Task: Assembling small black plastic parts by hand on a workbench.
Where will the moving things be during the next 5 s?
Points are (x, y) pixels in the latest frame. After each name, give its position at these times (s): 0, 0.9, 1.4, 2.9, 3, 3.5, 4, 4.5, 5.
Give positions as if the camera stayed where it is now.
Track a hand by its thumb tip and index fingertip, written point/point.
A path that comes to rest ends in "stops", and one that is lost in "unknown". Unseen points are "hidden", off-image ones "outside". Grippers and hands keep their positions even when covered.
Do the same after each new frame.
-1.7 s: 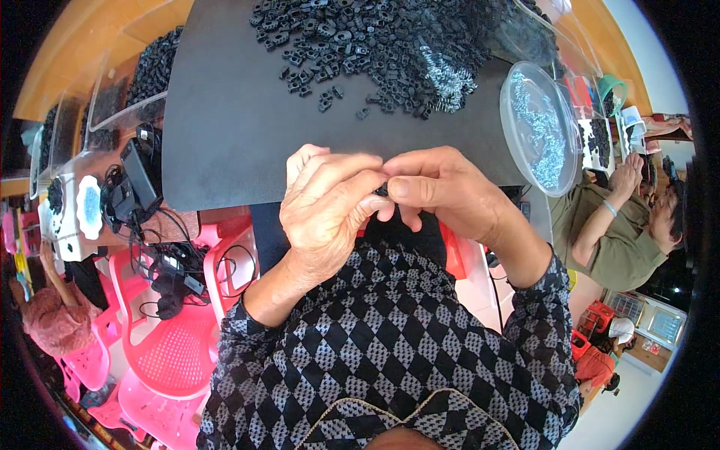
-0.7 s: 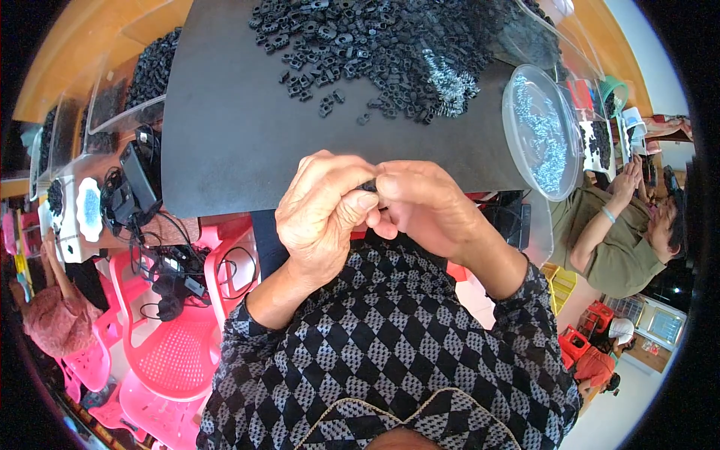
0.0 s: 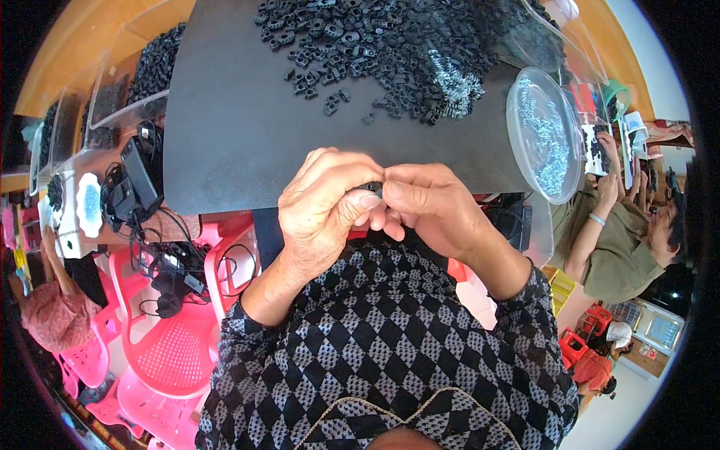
right hand: (388, 183)/(375, 209) (390, 189)/(388, 174) (402, 180)/(391, 161) (400, 182)/(398, 174) (398, 181)/(398, 174) (395, 178)/(399, 174) (401, 179)/(400, 169) (397, 183)/(388, 172) (403, 177)/(396, 165)

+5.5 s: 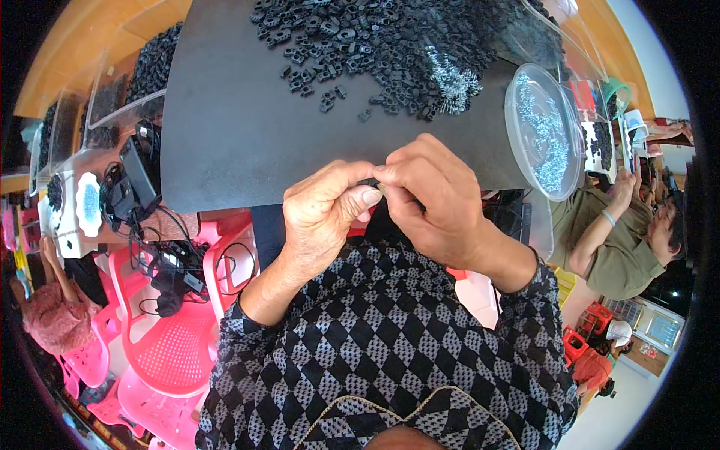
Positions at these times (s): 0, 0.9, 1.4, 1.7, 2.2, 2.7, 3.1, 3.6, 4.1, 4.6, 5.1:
black plastic cord lock: (369, 183) (380, 181) (381, 180) (382, 179) (381, 176) (378, 181) (377, 187) (378, 177) (384, 172) (380, 178) (390, 167)
left hand: (380, 192)/(378, 176) (375, 179)/(377, 172) (379, 186)/(383, 175) (380, 189)/(381, 176) (379, 188)/(379, 171) (379, 192)/(381, 175) (377, 194)/(379, 180) (383, 184)/(380, 172) (384, 175)/(383, 164) (381, 182)/(383, 168) (377, 167)/(386, 156)
right hand: (395, 179)/(383, 170) (393, 190)/(390, 171) (399, 181)/(393, 165) (403, 175)/(397, 164) (402, 174)/(402, 162) (398, 181)/(403, 174) (396, 182)/(393, 176) (393, 194)/(391, 163) (387, 185)/(399, 151) (392, 186)/(395, 168) (386, 175)/(407, 149)

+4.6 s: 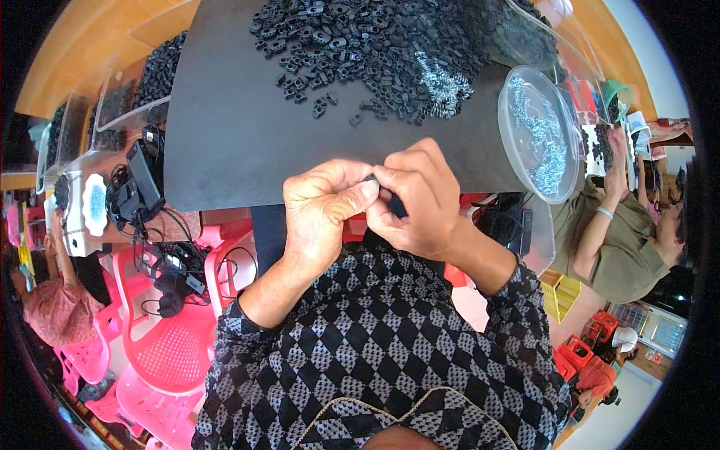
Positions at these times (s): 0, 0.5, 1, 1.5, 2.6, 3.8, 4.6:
black plastic cord lock: (371, 180) (381, 169) hidden hidden hidden hidden hidden
black plastic cord lock housing: hidden hidden hidden hidden hidden (334, 106) (362, 147)
left hand: (372, 183)/(375, 170) (368, 169)/(378, 159) (313, 149)/(312, 131) (304, 135)/(298, 115) (255, 83)/(255, 70) (332, 102)/(341, 89) (362, 153)/(363, 132)
right hand: (384, 188)/(384, 169) (379, 177)/(396, 151) (518, 46)/(532, 30) (521, 40)/(521, 22) (372, 145)/(367, 130) (380, 131)/(376, 121) (436, 121)/(436, 112)

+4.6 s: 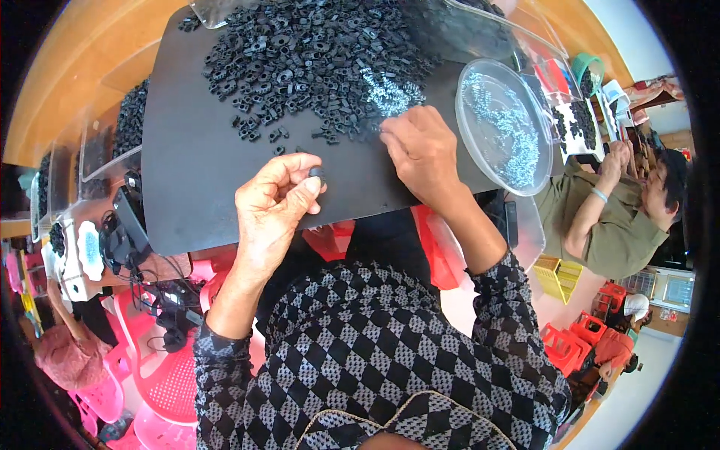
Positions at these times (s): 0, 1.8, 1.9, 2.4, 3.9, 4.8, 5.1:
black plastic cord lock housing: (316, 174) hidden (330, 180) (336, 198) (289, 185) (321, 188) (325, 194)
left hand: (317, 181)/(316, 160) (319, 166)/(325, 154) (323, 177)/(327, 161) (333, 201)/(334, 183) (290, 192)/(290, 172) (325, 194)/(324, 180) (330, 200)/(328, 187)
right hand: (391, 134)/(389, 125) (343, 177)/(348, 173) (345, 177)/(350, 173) (349, 184)/(350, 181) (316, 152)/(310, 141) (337, 179)/(334, 168) (342, 184)/(339, 175)

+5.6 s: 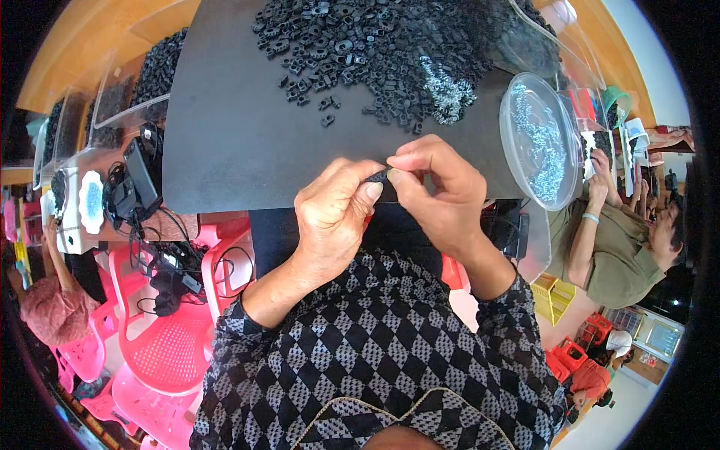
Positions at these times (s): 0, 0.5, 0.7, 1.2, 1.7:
right hand: (398, 175)/(396, 164) (396, 179)/(401, 175) (399, 177)/(406, 173) (398, 181)/(402, 178) (397, 170)/(399, 158)

